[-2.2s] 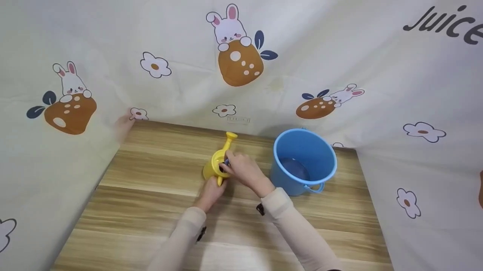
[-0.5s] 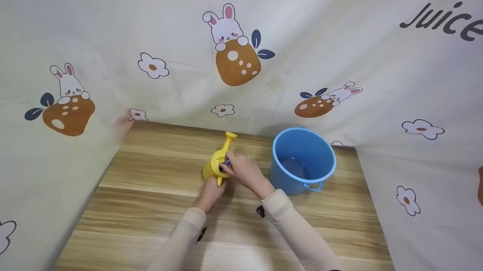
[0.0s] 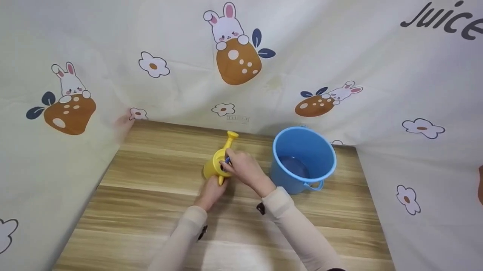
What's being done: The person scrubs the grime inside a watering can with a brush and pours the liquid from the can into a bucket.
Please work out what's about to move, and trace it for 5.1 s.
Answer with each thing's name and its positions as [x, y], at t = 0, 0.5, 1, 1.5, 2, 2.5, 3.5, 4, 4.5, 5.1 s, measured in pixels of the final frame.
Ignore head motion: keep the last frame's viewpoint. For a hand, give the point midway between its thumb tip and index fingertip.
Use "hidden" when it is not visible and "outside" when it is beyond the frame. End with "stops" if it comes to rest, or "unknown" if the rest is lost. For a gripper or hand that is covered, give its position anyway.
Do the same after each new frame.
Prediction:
right hand: [221, 162] [222, 163] [222, 166] [224, 163] [223, 159] [223, 161] [227, 161] [228, 158] [225, 161] [231, 169]

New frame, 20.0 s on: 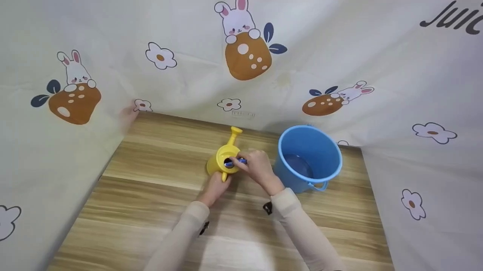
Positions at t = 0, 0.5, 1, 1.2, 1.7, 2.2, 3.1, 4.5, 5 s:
right hand: [232, 162] [234, 160] [231, 164] [229, 166] [225, 169] [224, 166] [234, 156] [236, 157] [232, 160]

